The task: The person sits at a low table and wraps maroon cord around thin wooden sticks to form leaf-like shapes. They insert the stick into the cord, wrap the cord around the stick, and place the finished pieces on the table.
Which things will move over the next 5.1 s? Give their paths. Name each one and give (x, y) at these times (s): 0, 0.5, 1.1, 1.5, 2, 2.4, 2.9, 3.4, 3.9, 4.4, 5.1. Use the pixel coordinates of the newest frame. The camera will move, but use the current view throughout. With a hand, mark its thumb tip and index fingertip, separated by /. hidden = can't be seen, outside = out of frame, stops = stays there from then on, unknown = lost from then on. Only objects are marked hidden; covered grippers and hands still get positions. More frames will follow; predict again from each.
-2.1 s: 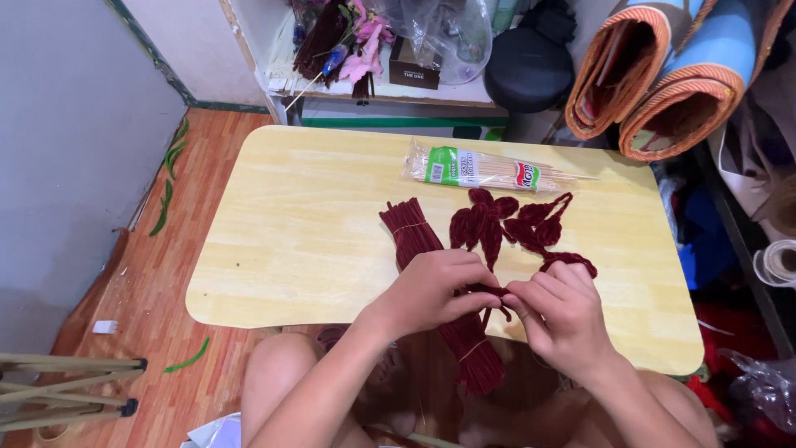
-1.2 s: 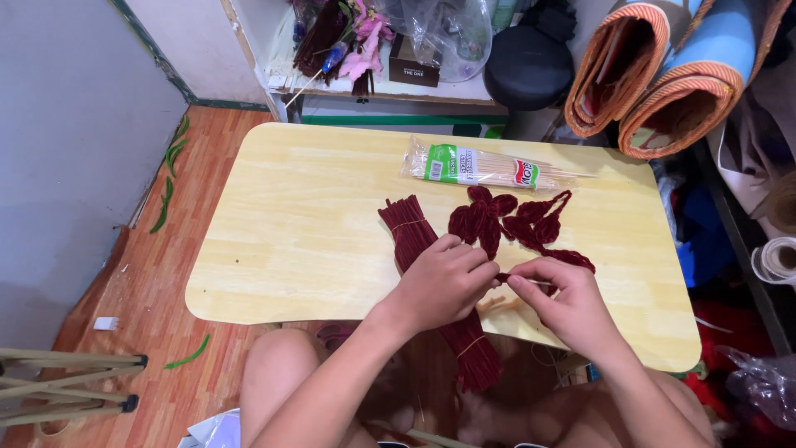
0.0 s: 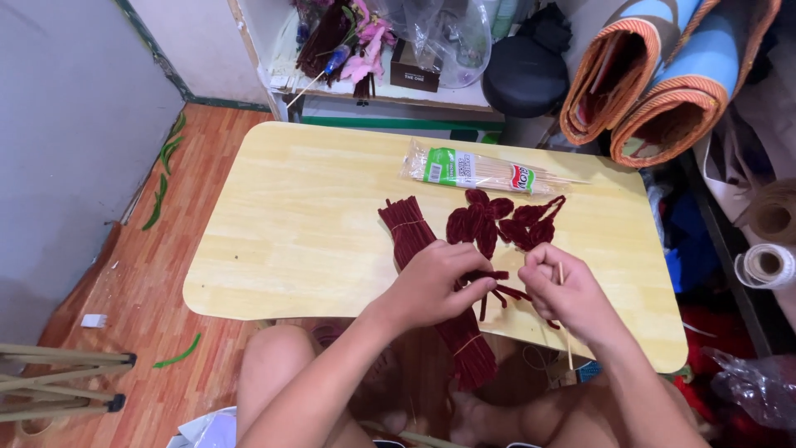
maroon pipe-cleaner leaf piece: (490, 285) (492, 283) (492, 273) (469, 246) (452, 230) (433, 202) (490, 233) (478, 253) (483, 257) (468, 244) (393, 197)
thin wooden skewer: (566, 316) (561, 286) (566, 291) (579, 289) hidden hidden hidden (517, 336) (511, 357) hidden hidden
left hand: (494, 282)/(494, 274) (497, 284)/(494, 281) (490, 266)/(492, 264) (450, 228)/(454, 229) (444, 208)/(444, 212) (419, 193)/(417, 186) (486, 251)/(487, 243) (480, 257)/(479, 258) (484, 262)/(474, 275) (473, 245)/(458, 267) (402, 200)/(407, 209)
right hand: (523, 268)/(531, 275) (511, 281)/(510, 276) (519, 285)/(523, 288) (533, 285)/(537, 297) (516, 272)/(522, 287) (548, 245)/(525, 263) (492, 243)/(485, 250) (480, 282)/(477, 277) (484, 276)/(482, 308) (473, 290)/(474, 307) (468, 312)/(478, 337)

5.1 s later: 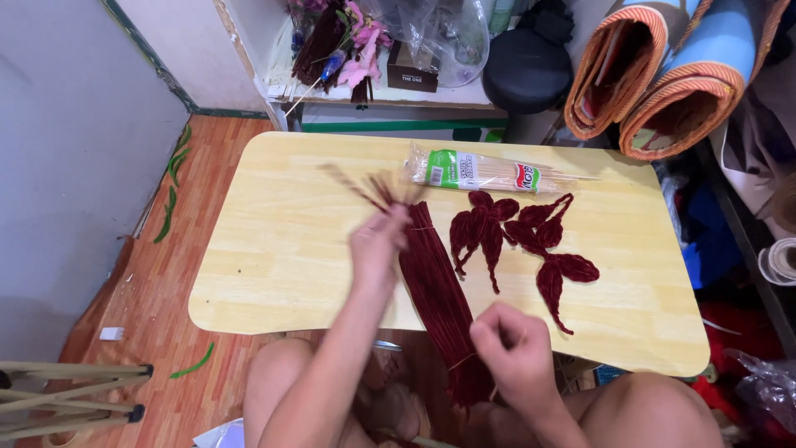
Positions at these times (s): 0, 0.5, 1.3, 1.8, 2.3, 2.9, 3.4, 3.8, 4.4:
maroon pipe-cleaner leaf piece: (393, 207) (410, 206) (417, 212) (421, 213) (428, 216) (507, 280) (500, 270) (513, 279) (494, 297)
thin wooden skewer: hidden (493, 334) (488, 388) (501, 364) (506, 382) (581, 356) (521, 362) (540, 351) (524, 365)
left hand: (402, 209)/(408, 218) (409, 213)/(413, 219) (422, 218)/(426, 226) (425, 219)/(428, 229) (432, 224)/(437, 229) (518, 291)/(507, 293) (504, 278)/(502, 289) (527, 314)/(540, 266) (467, 251)/(521, 285)
right hand: (472, 325)/(483, 352) (455, 318)/(445, 310) (464, 309)/(463, 327) (463, 304)/(469, 323) (490, 298)/(487, 324) (608, 262)/(594, 287) (510, 280)/(510, 280) (529, 278)/(525, 294) (473, 315)/(490, 346)

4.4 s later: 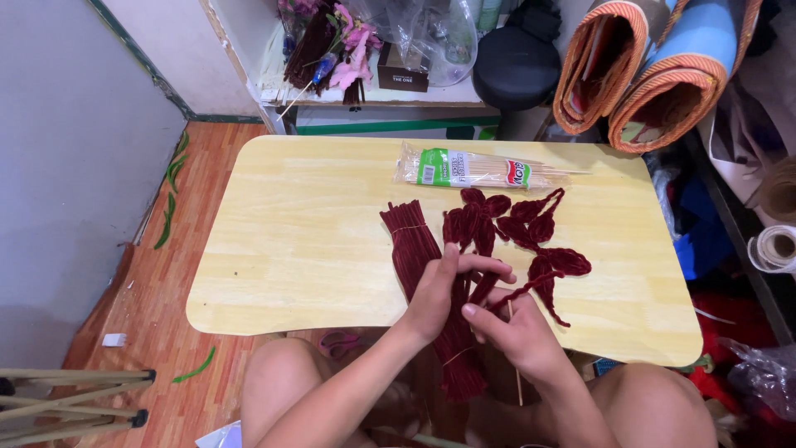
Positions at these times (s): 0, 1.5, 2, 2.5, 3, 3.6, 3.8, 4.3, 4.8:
maroon pipe-cleaner leaf piece: (483, 287) (487, 292) (482, 276) (476, 271) (476, 268) (511, 304) (511, 307) (509, 316) (493, 288)
thin wooden skewer: (515, 353) (525, 352) (523, 352) (527, 352) (511, 344) (533, 327) (539, 322) (555, 310) (530, 332)
left hand: (452, 243)/(508, 275) (456, 258)/(513, 290) (457, 244)/(507, 254) (485, 270)/(497, 268) (497, 307)/(510, 303) (518, 345)/(537, 359) (524, 350)/(540, 373) (530, 371)/(535, 398) (503, 304)/(528, 314)
right hand: (464, 307)/(481, 337) (470, 301)/(485, 327) (498, 277)/(511, 243) (523, 269)/(540, 264) (509, 291)/(475, 247) (555, 273)/(512, 304) (547, 278)/(508, 302) (554, 281)/(521, 296) (596, 265)/(541, 256)

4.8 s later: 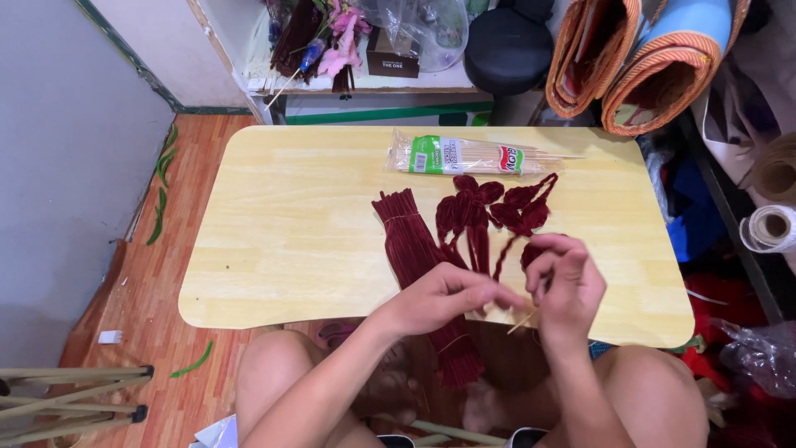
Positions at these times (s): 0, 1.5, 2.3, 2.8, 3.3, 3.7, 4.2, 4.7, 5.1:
maroon pipe-cleaner leaf piece: (488, 276) (479, 274) (475, 275) (476, 280) (474, 296) (461, 292) (461, 256) (453, 249) (450, 247)
thin wooden skewer: (525, 319) (533, 320) (533, 321) (527, 323) (527, 327) (506, 337) (494, 333) (505, 326) (516, 328)
left hand: (497, 292)/(523, 301) (488, 317)/(515, 307) (483, 327)/(510, 302) (487, 325)/(509, 321) (478, 349)/(507, 354) (459, 328)/(500, 288) (491, 261)/(494, 249) (478, 250)/(480, 241) (477, 252)/(478, 241)
right hand: (591, 250)/(536, 243) (502, 264)/(499, 268) (496, 269)/(497, 272) (493, 269)/(494, 270) (467, 287)/(469, 286) (487, 275)/(486, 268) (495, 264)/(500, 254) (487, 263)/(490, 249) (487, 260)/(486, 246)

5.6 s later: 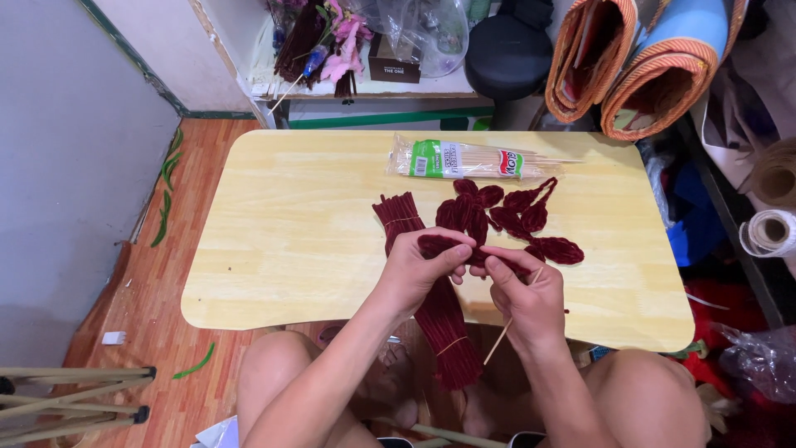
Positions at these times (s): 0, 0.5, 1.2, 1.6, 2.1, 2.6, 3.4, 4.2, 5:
maroon pipe-cleaner leaf piece: (445, 248) (440, 245) (432, 238) (441, 247) (452, 264) (451, 256) (458, 270) (451, 260) (462, 250)
thin wooden skewer: (505, 330) (519, 333) (529, 298) (493, 288) (502, 301) (511, 315) (518, 343) (490, 350) (528, 288)
left hand: (469, 250)/(471, 241) (464, 250)/(466, 239) (453, 236)/(456, 232) (457, 252)/(464, 244) (481, 266)/(482, 265) (475, 260)/(477, 253) (479, 290)/(482, 270) (460, 244)/(468, 247) (448, 231)/(457, 236)
right hand: (488, 258)/(485, 247) (488, 260)/(485, 249) (501, 265)/(506, 270) (463, 276)/(457, 272) (486, 283)/(490, 286) (487, 266)/(484, 262) (487, 298)/(489, 299) (459, 275)/(458, 295) (480, 266)/(485, 259)

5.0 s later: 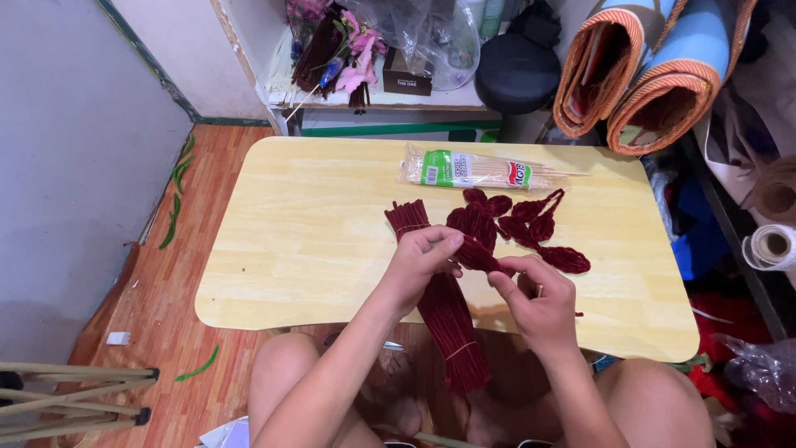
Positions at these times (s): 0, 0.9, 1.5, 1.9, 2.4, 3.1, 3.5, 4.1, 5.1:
maroon pipe-cleaner leaf piece: (474, 255) (474, 250) (454, 250) (459, 245) (462, 245) (466, 250) (466, 248) (489, 270) (505, 285)
thin wooden skewer: (539, 292) (519, 320) (512, 336) (515, 325) (515, 334) (517, 333) (529, 324) (537, 325) (530, 335)
left hand: (461, 237)/(469, 242) (460, 240)/(465, 240) (446, 230)/(451, 232) (459, 244)/(461, 237) (494, 263)/(493, 263) (499, 271)/(494, 275) (497, 268)/(492, 264) (499, 298)/(486, 303) (495, 277)/(502, 281)
right hand: (491, 270)/(496, 264) (498, 259)/(495, 250) (472, 277)/(467, 274) (481, 275)/(474, 272) (488, 269)/(480, 268) (496, 281)/(494, 286) (497, 263)/(488, 269) (500, 277)/(494, 275) (522, 287)/(508, 280)

